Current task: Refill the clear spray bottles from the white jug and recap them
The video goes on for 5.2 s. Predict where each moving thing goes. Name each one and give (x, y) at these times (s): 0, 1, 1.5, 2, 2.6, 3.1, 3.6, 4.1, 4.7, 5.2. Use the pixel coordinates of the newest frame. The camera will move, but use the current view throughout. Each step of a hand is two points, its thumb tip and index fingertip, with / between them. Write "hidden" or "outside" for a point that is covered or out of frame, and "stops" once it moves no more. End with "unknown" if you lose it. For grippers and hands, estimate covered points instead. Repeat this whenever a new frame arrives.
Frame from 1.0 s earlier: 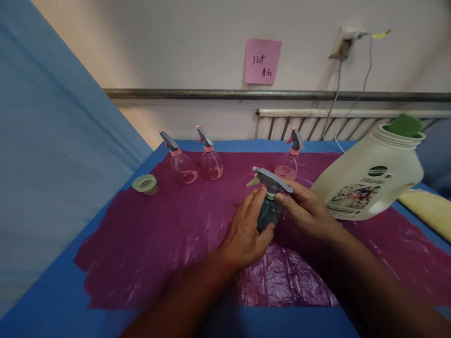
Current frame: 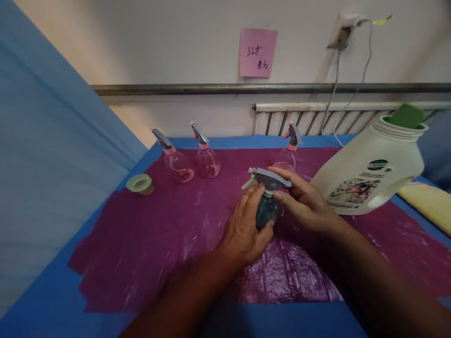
right hand: (273, 196)/(268, 171) (267, 197)/(273, 177) (266, 198)/(276, 172) (267, 196)/(275, 176) (275, 195)/(282, 166) (271, 198)/(279, 166) (271, 198)/(278, 167) (269, 197)/(278, 170) (268, 199)/(278, 171) (265, 197)/(277, 176)

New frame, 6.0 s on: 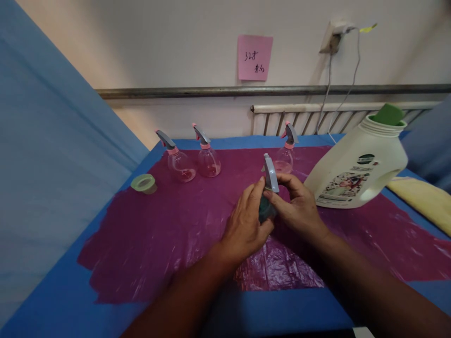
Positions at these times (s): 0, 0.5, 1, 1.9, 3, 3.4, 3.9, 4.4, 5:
teal spray bottle with grey trigger: (266, 203) (267, 203) (259, 168) (255, 160) stops
clear pink spray bottle body: (209, 163) (209, 163) (209, 163) (209, 163) (224, 179) (262, 205) (264, 208) stops
grey and pink spray head with tube: (202, 136) (202, 136) (202, 136) (202, 136) (231, 144) (271, 173) (271, 178) stops
left hand: (268, 217)/(263, 179) (269, 216)/(263, 179) (267, 212)/(266, 191) (270, 215)/(272, 205) (263, 223)/(274, 223) (269, 211)/(261, 186) (269, 216)/(262, 181) stops
right hand: (266, 192)/(269, 177) (265, 194)/(269, 182) (260, 151)/(267, 147) (265, 150)/(268, 136) (223, 162)/(228, 141) (261, 193)/(269, 163) (267, 194)/(275, 168) (265, 199)/(275, 166) (266, 199)/(276, 167)

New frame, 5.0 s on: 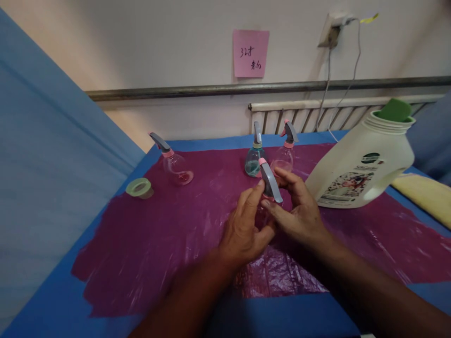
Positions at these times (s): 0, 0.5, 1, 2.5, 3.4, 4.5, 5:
clear pink spray bottle body: (264, 212) (265, 213) (265, 214) (271, 210) hidden (279, 224) (263, 204)
grey and pink spray head with tube: (270, 181) (272, 181) (272, 181) (125, 297) (146, 269) stops
left hand: (272, 219)/(263, 182) (272, 219)/(264, 182) (271, 220)/(265, 182) (281, 227)/(267, 194) unknown
right hand: (266, 203)/(276, 169) (267, 201)/(276, 168) (270, 200)/(270, 177) (152, 271)/(149, 271) (268, 230)/(248, 213) unknown

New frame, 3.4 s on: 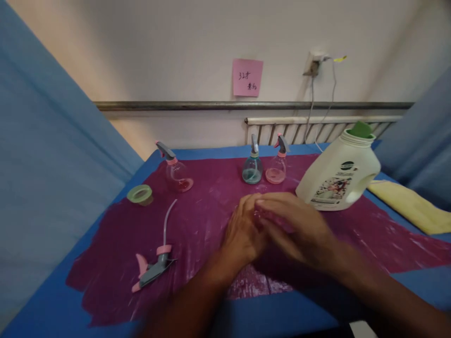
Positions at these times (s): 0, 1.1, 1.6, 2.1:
clear pink spray bottle body: hidden (277, 225) (261, 208) (264, 208)

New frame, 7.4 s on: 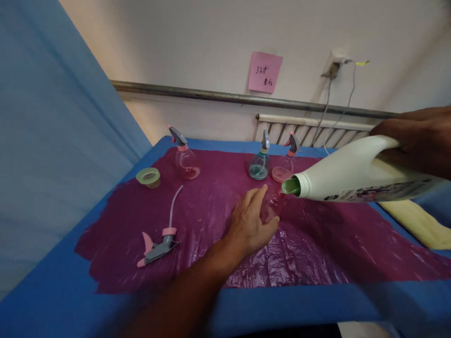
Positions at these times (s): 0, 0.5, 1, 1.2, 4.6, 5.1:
grey and pink spray head with tube: (158, 249) (158, 249) (158, 249) (158, 249) (139, 219) (356, 106)
white jug with green spout: hidden hidden hidden (346, 187) (353, 169) (353, 169)

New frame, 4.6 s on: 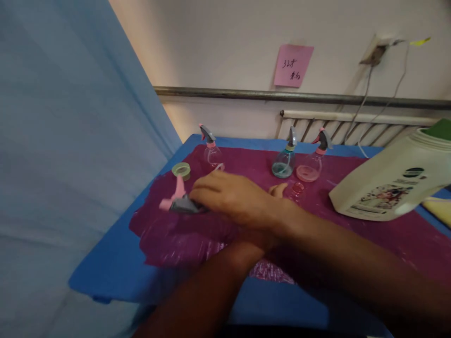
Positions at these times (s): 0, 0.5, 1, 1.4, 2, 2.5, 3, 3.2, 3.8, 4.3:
grey and pink spray head with tube: (183, 202) (426, 89) (307, 163) (302, 170) (302, 171) (307, 170) stops
right hand: (204, 201)/(196, 205) (363, 137)/(392, 113) (299, 184)/(299, 168) (302, 188)/(297, 175) (299, 190)/(299, 174) (300, 189)/(310, 166) (295, 190)/(310, 163) (303, 190)/(316, 161) (304, 189)/(311, 162) (300, 189)/(311, 162)

